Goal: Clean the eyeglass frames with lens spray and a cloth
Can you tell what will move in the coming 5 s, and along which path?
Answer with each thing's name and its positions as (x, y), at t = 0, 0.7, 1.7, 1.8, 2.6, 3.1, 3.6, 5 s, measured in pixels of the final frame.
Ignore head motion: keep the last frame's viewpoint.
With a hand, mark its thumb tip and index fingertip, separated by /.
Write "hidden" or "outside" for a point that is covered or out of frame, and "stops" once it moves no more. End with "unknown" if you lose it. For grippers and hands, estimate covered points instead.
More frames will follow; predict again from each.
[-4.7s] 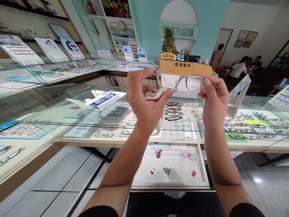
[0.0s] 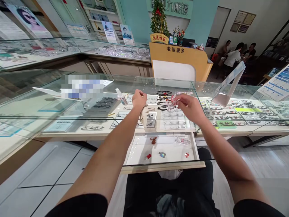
clear pink eyeglasses: (173, 102) (167, 111) (167, 107) (167, 107) (170, 106) (170, 103) (168, 103) (184, 96)
beige cleaning cloth: (144, 115) (141, 102) stops
left hand: (144, 96)/(143, 95) (164, 104)/(163, 109) (168, 108)/(164, 106) (168, 108)/(165, 106) (154, 98)/(153, 93) (165, 105)/(166, 105) (168, 104)/(164, 106) (125, 99)/(121, 96)
right hand: (179, 102)/(172, 102) (170, 111)/(164, 110) (167, 106)/(169, 108) (167, 106)/(169, 108) (170, 106)/(171, 108) (170, 104)/(172, 106) (170, 103)/(172, 106) (182, 95)/(186, 97)

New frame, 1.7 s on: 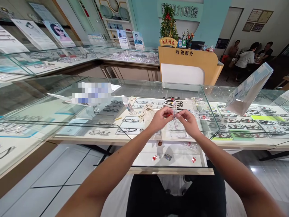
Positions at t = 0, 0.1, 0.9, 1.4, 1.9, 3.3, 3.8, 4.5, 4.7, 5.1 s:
clear pink eyeglasses: (175, 114) (175, 114) (178, 114) (178, 111) (176, 110) (195, 104) (188, 110) (178, 120) (177, 119) (182, 116)
small white spray bottle: (127, 104) (127, 104) (127, 104) (127, 104) (127, 104) (127, 103) (153, 105) (163, 120) (166, 120) (167, 120)
left hand: (176, 116)/(172, 114) (175, 116)/(172, 114) (161, 105)/(160, 99) (173, 113)/(173, 113) (176, 112)/(172, 114) (132, 104)/(128, 101) (157, 101)/(157, 104) (168, 110)/(166, 123) (171, 114)/(166, 123) (171, 114)/(168, 124)
right hand: (175, 114)/(177, 116) (175, 115)/(177, 116) (178, 115)/(179, 116) (179, 112)/(180, 115) (178, 112)/(180, 114) (194, 104)/(196, 105) (184, 111)/(188, 113) (177, 119)/(180, 120) (174, 123)/(177, 123) (182, 114)/(184, 116)

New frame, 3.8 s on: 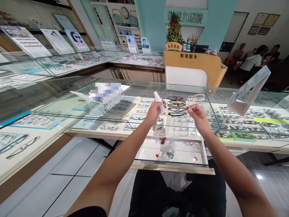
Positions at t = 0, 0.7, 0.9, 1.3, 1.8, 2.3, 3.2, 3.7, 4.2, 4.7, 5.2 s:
clear pink eyeglasses: (190, 107) (181, 116) (180, 115) (185, 112) (187, 111) (186, 111) (186, 111) (188, 110) (184, 115) (182, 118) (184, 117)
beige cleaning cloth: (154, 122) (154, 122) (154, 122) (154, 122) (154, 122) (154, 122) (155, 118) (154, 106) (171, 124) (176, 124) (178, 125)
small white spray bottle: (159, 102) (168, 114) (171, 115) (171, 115) (147, 98) (131, 101) stops
left hand: (162, 99)/(162, 102) (172, 107)/(170, 119) (175, 111)/(169, 119) (175, 111)/(171, 121) (151, 96)/(148, 98) (136, 103)/(132, 100) (158, 117)/(153, 116) (149, 96)/(148, 97) (175, 115)/(171, 117) (178, 120)/(175, 120) (185, 124)/(178, 123)
right hand: (187, 108)/(190, 111) (180, 115)/(183, 117) (177, 118)/(180, 120) (185, 110)/(186, 113) (186, 109)/(188, 113) (185, 109)/(188, 112) (185, 110)/(188, 113) (188, 108)/(190, 111) (184, 112)/(186, 115) (181, 114)/(183, 116) (182, 113)/(184, 116)

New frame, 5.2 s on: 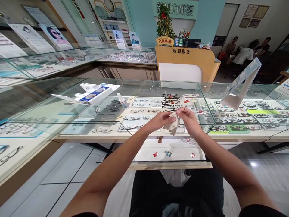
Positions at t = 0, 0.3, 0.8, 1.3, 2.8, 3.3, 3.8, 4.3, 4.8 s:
clear pink eyeglasses: (178, 115) (177, 114) (177, 113) (175, 114) (177, 111) (177, 111) (179, 109) (175, 120) (177, 120)
beige cleaning cloth: (173, 123) (175, 122) (176, 121) (173, 120) (174, 119) (173, 120) (175, 119) (166, 113) (170, 114)
left hand: (180, 121)/(173, 120) (180, 123)/(174, 123) (180, 123)/(179, 116) (182, 124)/(178, 114) (176, 113)/(178, 113) (180, 118)/(178, 114) (171, 108)/(175, 113) (166, 104)/(168, 113) (174, 116)/(169, 111)
right hand: (176, 111)/(178, 113) (176, 111)/(178, 114) (176, 111)/(178, 114) (169, 116)/(177, 115) (176, 110)/(178, 113) (176, 111)/(179, 112) (178, 108)/(181, 111) (172, 117)/(175, 118) (173, 116)/(175, 120)

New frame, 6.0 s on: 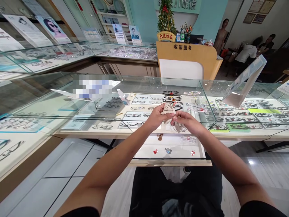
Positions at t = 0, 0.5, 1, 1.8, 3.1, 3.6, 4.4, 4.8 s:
clear pink eyeglasses: (176, 121) (177, 113) (177, 111) (176, 80) (179, 56) (176, 55) (177, 53) (174, 53)
beige cleaning cloth: (171, 113) (173, 112) (177, 122) (197, 111) (211, 88) (208, 92) (208, 94) (207, 95)
left hand: (177, 117)/(171, 112) (170, 104)/(167, 103) (181, 117)/(180, 116) (189, 95)/(180, 58) (171, 66)/(149, 32) (166, 64)/(146, 44) (162, 65)/(148, 46) (161, 68)/(141, 44)
right hand: (170, 117)/(175, 120) (177, 111)/(179, 114) (179, 112)/(178, 113) (189, 82)/(190, 91) (189, 67)/(207, 55) (191, 66)/(203, 57) (192, 64)/(203, 58) (192, 64)/(199, 57)

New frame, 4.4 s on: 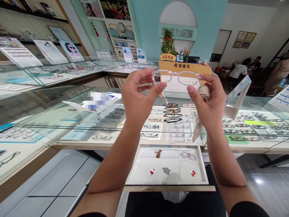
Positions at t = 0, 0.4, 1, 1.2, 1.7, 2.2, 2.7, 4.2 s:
beige cleaning cloth: (202, 107) (201, 109) (200, 112) (199, 121) (200, 120) (200, 120) (200, 119) (199, 113)
left hand: (165, 85)/(154, 71) (164, 88)/(149, 70) (166, 85)/(150, 71) (166, 84)/(151, 71) (170, 88)/(150, 70) (170, 88)/(150, 69) (170, 84)/(148, 67) (173, 82)/(156, 63)
right hand: (188, 86)/(196, 80) (188, 85)/(193, 80) (193, 84)/(192, 75) (197, 82)/(193, 75) (201, 77)/(192, 85) (204, 75)/(192, 84) (200, 73)/(192, 93) (202, 70)/(193, 78)

